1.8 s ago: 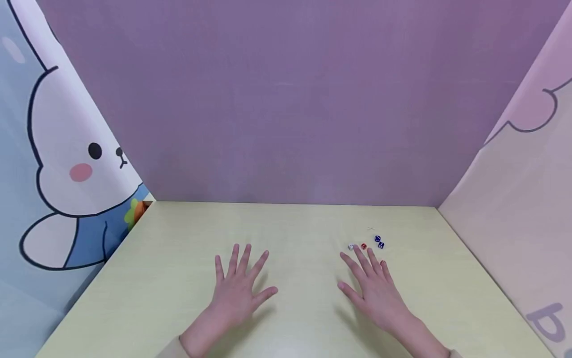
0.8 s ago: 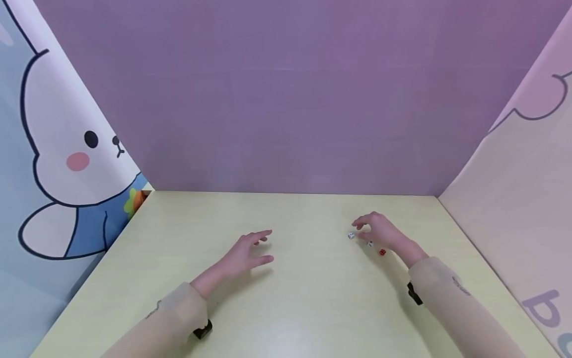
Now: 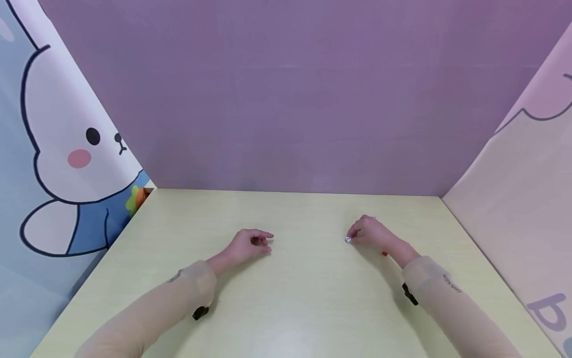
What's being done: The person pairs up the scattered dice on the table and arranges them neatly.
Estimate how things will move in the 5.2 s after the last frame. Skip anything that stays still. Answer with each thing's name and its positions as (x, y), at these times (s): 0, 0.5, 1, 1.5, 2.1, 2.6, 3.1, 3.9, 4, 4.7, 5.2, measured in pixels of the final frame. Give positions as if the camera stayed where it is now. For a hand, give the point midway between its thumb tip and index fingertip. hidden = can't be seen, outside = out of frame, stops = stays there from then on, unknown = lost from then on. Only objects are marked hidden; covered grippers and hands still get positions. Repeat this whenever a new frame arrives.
white die: (348, 240) (327, 251) (303, 253) (285, 247) (279, 245) stops
white die: (373, 244) (373, 244) (373, 244) (373, 244) (373, 244) (373, 244) (374, 244) (374, 244) (374, 244) (371, 246) (355, 250)
right hand: (347, 242) (327, 252) (303, 255) (285, 250) (279, 249) (294, 243) (329, 230) (373, 243) (374, 244) (371, 250) (356, 254)

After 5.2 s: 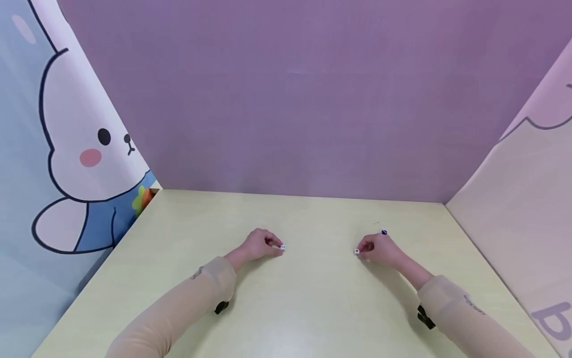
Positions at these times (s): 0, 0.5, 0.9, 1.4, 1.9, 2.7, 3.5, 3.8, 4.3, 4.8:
white die: (357, 252) (335, 255) (313, 255) (294, 251) (288, 248) stops
right hand: (358, 255) (336, 259) (313, 259) (294, 255) (289, 251) (316, 239) (382, 247) (391, 258) (392, 262) (382, 261)

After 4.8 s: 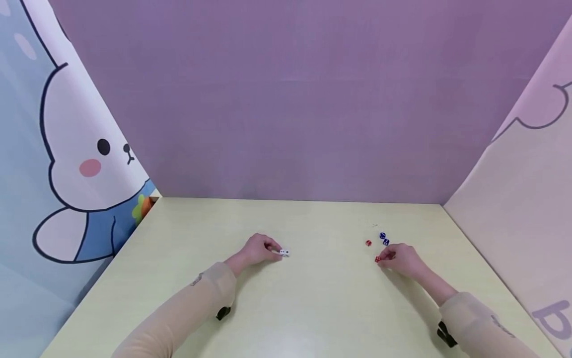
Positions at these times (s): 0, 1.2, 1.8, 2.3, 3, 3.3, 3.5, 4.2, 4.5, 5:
red die: (378, 259) (325, 264) (300, 268) (288, 269) (280, 264) stops
right hand: (379, 264) (326, 268) (302, 272) (289, 274) (282, 268) (282, 267) (284, 267) (317, 250) (337, 241) (363, 238)

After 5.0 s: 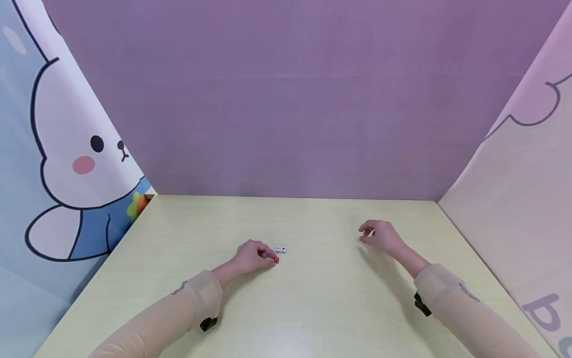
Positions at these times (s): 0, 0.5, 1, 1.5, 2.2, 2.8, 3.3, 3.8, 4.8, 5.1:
red die: (364, 239) (364, 239) (360, 242) (350, 249) (332, 259) (313, 265) (293, 267) (286, 262) stops
right hand: (359, 235) (365, 238) (360, 243) (351, 250) (331, 262) (312, 269) (293, 271) (285, 265) (281, 261) (284, 259)

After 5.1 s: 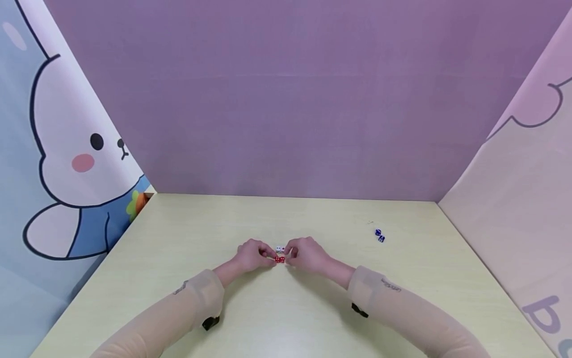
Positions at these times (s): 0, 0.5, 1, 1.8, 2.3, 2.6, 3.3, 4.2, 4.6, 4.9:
blue die: (378, 233) (378, 233) (378, 233) (378, 233) (378, 233) (378, 233) (367, 233) (349, 240) (339, 252) (333, 257)
right hand: (284, 259) (306, 242) (341, 220) (371, 218) (377, 229) (378, 235) (366, 235) (348, 243) (337, 254) (332, 260)

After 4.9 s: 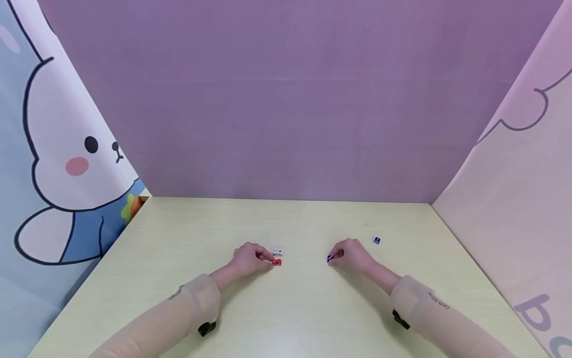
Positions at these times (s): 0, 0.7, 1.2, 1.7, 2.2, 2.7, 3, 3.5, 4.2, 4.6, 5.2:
blue die: (330, 259) (313, 271) (294, 277) (277, 278) (273, 274) stops
left hand: (272, 264) (266, 265) (268, 277) (269, 280) (270, 279) (270, 279) stops
right hand: (328, 262) (310, 276) (292, 282) (276, 283) (270, 281) (272, 280) (279, 277) (300, 264) (342, 239) (366, 231) (377, 237)

